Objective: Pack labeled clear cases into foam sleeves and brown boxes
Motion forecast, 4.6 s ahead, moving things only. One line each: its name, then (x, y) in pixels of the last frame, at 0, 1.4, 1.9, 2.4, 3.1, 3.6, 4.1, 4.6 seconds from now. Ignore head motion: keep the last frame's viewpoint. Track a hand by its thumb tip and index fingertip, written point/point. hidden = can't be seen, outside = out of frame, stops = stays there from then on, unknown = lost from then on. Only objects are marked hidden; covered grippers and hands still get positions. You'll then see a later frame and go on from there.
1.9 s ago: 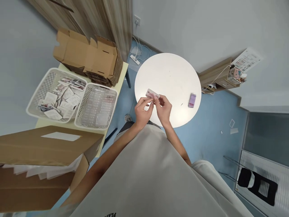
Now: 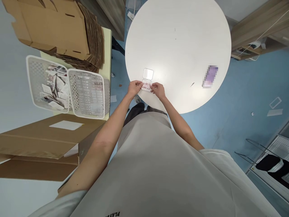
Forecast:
small pink printed label card: (146, 86) (148, 86) (151, 87) (152, 89) (152, 91) (152, 91) (145, 74) (145, 75)
clear hinged plastic case: (147, 80) (149, 81) (151, 85) (152, 89) (152, 91) (152, 91) (145, 74) (145, 75)
left hand: (144, 84)/(142, 84) (146, 77)/(146, 76) (145, 78)/(148, 82) (148, 84)/(148, 84) (149, 96)/(148, 90) (149, 96)/(149, 94) (142, 82)/(142, 75) (138, 83)/(138, 76)
right hand: (149, 85)/(151, 86) (150, 78)/(152, 78) (156, 77)/(153, 82) (155, 82)/(154, 84) (157, 94)/(156, 92) (156, 94)/(156, 96) (150, 81)/(148, 81) (150, 82)/(150, 80)

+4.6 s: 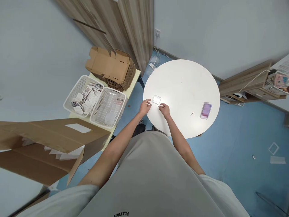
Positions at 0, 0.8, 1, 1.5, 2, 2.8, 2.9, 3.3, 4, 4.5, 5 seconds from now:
white foam sleeve: hidden hidden hidden hidden hidden outside outside (157, 88) (176, 97) (174, 95) (168, 96)
left hand: (150, 105)/(151, 101) (108, 130)/(113, 119) (49, 169)/(53, 153) (53, 172)/(45, 164) (41, 181)/(44, 168) (45, 171)/outside (69, 163)/(18, 144) (142, 125)/(137, 111) (166, 108)/(161, 111) (166, 107)/(166, 107) (167, 109)/(165, 109)
right hand: (159, 106)/(159, 105) (116, 123)/(119, 118) (57, 158)/(66, 145) (55, 149)/(51, 146) (61, 139)/(61, 144) unknown

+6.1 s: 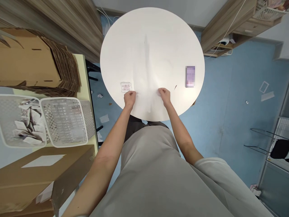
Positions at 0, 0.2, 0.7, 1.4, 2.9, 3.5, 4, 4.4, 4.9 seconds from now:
small pink printed label card: (126, 87) (126, 87) (126, 87) (126, 87) (142, 95) (150, 100) hidden hidden hidden
clear hinged plastic case: (126, 87) (126, 87) (126, 87) (126, 87) (142, 95) (150, 100) hidden hidden hidden
white foam sleeve: (147, 78) (149, 79) (149, 80) (143, 77) (154, 82) (154, 83) (150, 82) (147, 83) (146, 84)
left hand: (134, 94)/(136, 94) (135, 96)/(136, 96) (139, 94)/(139, 96) (135, 86)/(140, 89) (141, 100)/(141, 89) (146, 105)/(150, 97) (142, 101)/(144, 96) (142, 99)/(143, 100) (141, 99)/(142, 99)
right hand: (158, 88)/(158, 91) (162, 91)/(161, 93) (161, 92)/(161, 91) (144, 77)/(143, 82) (165, 95)/(166, 96) (164, 101)/(163, 104) (146, 100)/(147, 103) (143, 103)/(143, 104) (149, 99)/(150, 101)

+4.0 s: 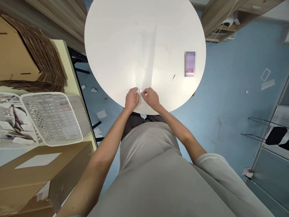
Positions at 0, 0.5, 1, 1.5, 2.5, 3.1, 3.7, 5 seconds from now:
white foam sleeve: (145, 72) (142, 73) (142, 74) (143, 74) (142, 73) (141, 69) (140, 68) (140, 67)
left hand: (138, 93)/(139, 88) (137, 92)/(139, 93) (137, 92)/(138, 91) (141, 95)/(147, 91) (139, 101)/(144, 89) (138, 89)/(140, 89) (136, 83)/(135, 88) (141, 87)/(144, 80)

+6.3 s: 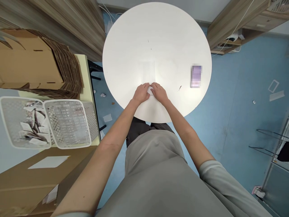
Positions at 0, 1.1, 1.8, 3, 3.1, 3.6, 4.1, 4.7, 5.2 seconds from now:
white foam sleeve: (148, 81) (149, 87) (148, 90) (145, 95) (145, 95) (138, 87) (126, 72) stops
left hand: (149, 93)/(152, 85) (148, 93)/(146, 99) (148, 100)/(150, 89) (143, 102)/(139, 100) (143, 102)/(142, 102) (134, 89)/(132, 87) (121, 73)/(121, 71) (117, 74)/(112, 63) (67, 74)/(59, 74)
right hand: (151, 89)/(149, 86) (150, 95)/(155, 95) (151, 99)/(148, 90) (149, 90)/(146, 89) (149, 90)/(146, 89) (143, 88)/(142, 90) (132, 72)/(131, 74) (129, 72)/(133, 71) (77, 80)/(76, 66)

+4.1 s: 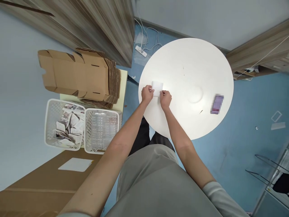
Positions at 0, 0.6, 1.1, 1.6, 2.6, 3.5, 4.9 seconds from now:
flat brown cardboard box blank: (75, 75) (75, 75) (75, 75) (79, 76) (162, 70) (180, 106) (178, 107)
left hand: (153, 90)/(152, 87) (153, 91)/(149, 81) (113, 87)/(105, 85) (103, 86)/(106, 85) (148, 103)/(154, 95) (176, 123)/(176, 123) (166, 116)/(162, 109)
right hand: (163, 91)/(161, 91) (162, 91)/(164, 89) (124, 96)/(125, 83) (113, 100)/(111, 91) (153, 109)/(151, 102) (196, 112)/(197, 106) (180, 122)/(184, 106)

